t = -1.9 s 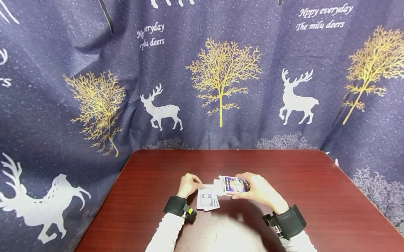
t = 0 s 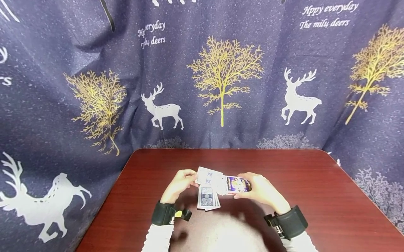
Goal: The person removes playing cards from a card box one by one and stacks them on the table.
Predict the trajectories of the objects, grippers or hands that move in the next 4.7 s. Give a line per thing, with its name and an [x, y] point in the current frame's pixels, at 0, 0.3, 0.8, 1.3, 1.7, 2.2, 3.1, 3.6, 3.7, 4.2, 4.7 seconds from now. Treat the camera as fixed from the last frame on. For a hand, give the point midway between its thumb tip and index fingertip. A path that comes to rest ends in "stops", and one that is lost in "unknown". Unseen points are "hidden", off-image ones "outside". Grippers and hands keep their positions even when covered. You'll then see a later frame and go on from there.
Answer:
blue-backed playing card: [210, 178] [202, 184] [206, 193] [209, 196] [210, 196] [213, 196] [210, 202] stops
left hand: [198, 177] [194, 177] [203, 182] [204, 185] [205, 184] [212, 190] [215, 182] [220, 192] [219, 194] [213, 188] [208, 182]

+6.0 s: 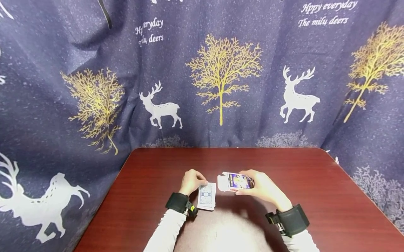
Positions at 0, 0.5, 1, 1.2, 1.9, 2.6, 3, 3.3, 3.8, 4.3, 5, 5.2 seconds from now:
purple playing card box: [239, 181] [235, 183] [232, 186] [233, 184] [238, 182] [237, 182] [236, 181] [236, 180] [231, 182] [231, 185] [233, 183] [234, 183]
blue-backed playing card: hidden hidden hidden [218, 183] [204, 180] [206, 193] [207, 193] [206, 197] stops
left hand: [206, 182] [221, 183] [219, 190] [215, 186] [197, 176] [204, 183] [203, 182] [213, 178] [216, 184] [217, 192] [211, 188] [205, 187]
right hand: [237, 185] [233, 186] [231, 188] [232, 187] [236, 185] [236, 185] [234, 184] [233, 183] [229, 186] [228, 189] [230, 187] [231, 186]

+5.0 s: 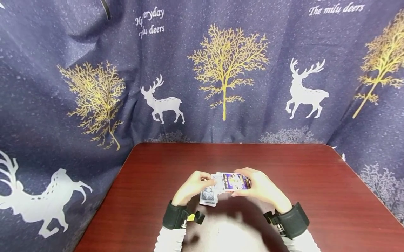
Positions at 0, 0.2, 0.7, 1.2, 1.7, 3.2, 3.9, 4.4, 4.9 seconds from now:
purple playing card box: [235, 181] [237, 181] [238, 179] [238, 180] [237, 181] [237, 179] [241, 179] [244, 182] [245, 183]
blue-backed playing card: [217, 181] [216, 180] [206, 172] [201, 184] [207, 190] [209, 195] [209, 195] hidden hidden
blue-backed playing card: hidden hidden hidden hidden hidden [218, 179] [198, 180] [207, 192] [209, 192]
left hand: [214, 186] [207, 185] [196, 171] [200, 174] [207, 181] [214, 179] [194, 170] [208, 180] [209, 180]
right hand: [233, 185] [234, 184] [236, 183] [236, 183] [234, 185] [233, 183] [240, 182] [242, 185] [244, 186]

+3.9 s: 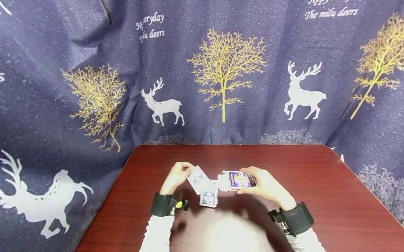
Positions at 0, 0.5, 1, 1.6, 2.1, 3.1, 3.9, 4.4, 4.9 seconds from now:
blue-backed playing card: [198, 180] [207, 192] [208, 192] [209, 198] [209, 198] [209, 198] hidden hidden hidden
blue-backed playing card: hidden hidden hidden hidden hidden [206, 175] [209, 192] [210, 197] [210, 197]
left hand: [194, 170] [207, 181] [209, 180] [223, 185] [224, 188] [196, 172] [205, 181] [224, 183] [224, 187]

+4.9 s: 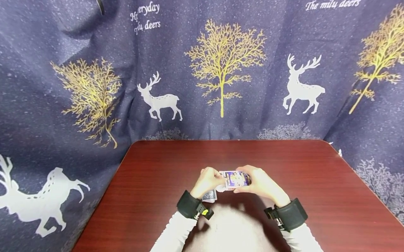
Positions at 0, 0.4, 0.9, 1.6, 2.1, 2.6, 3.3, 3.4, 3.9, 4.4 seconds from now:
blue-backed playing card: hidden [221, 178] [209, 173] [205, 182] [208, 187] [212, 191] stops
blue-backed playing card: hidden hidden hidden hidden hidden hidden hidden [225, 177] [212, 174] [199, 178]
left hand: [223, 183] [219, 181] [198, 170] [196, 177] [201, 180] [210, 172] [225, 180] [223, 180] [202, 171] [196, 168]

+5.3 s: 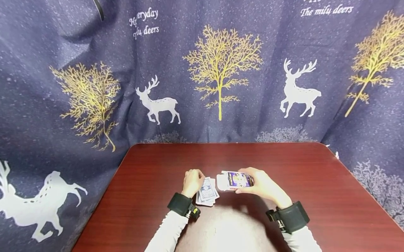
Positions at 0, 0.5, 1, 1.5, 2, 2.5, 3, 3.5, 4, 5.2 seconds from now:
blue-backed playing card: hidden hidden hidden [222, 182] [209, 176] [204, 189] [208, 191] [209, 195] stops
left hand: [202, 179] [217, 179] [223, 185] [217, 184] [200, 175] [199, 179] [204, 181] [205, 179] [222, 183] [209, 181]

